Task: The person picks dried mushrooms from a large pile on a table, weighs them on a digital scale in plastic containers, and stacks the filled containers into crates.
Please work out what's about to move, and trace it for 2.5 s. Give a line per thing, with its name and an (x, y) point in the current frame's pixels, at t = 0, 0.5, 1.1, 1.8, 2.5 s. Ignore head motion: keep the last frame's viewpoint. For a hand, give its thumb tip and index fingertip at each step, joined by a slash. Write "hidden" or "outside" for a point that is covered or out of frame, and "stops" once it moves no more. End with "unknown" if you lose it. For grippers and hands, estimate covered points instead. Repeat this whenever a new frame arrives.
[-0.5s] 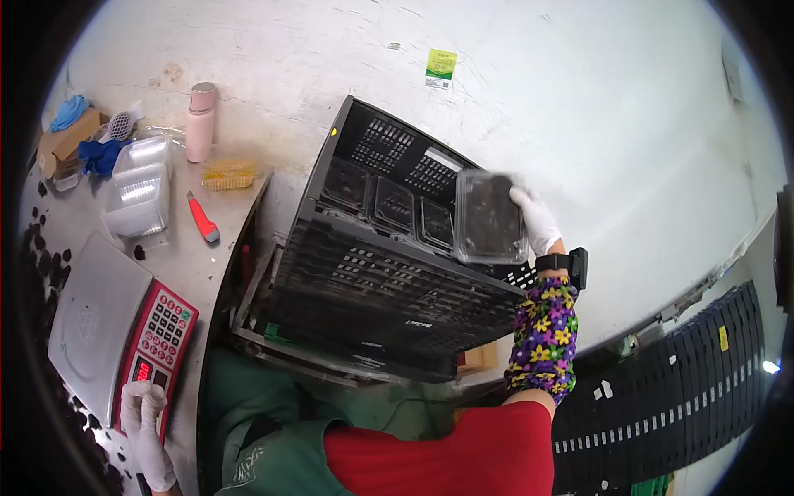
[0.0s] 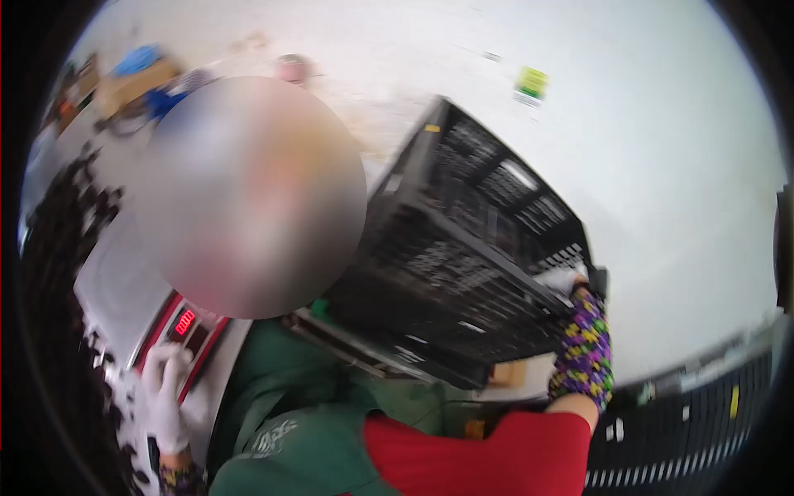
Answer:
empty clear plastic container: (207, 151) (207, 151) (206, 142) (141, 172) (93, 351)
left hand: (173, 357)/(178, 353) (170, 392)/(174, 385) (169, 437)/(137, 430) (174, 423)/(156, 406) outside
right hand: (536, 282)/(546, 285) (391, 194)/(384, 162) (221, 156)/(225, 147) (170, 160)/(170, 154) (190, 452)/(171, 454)

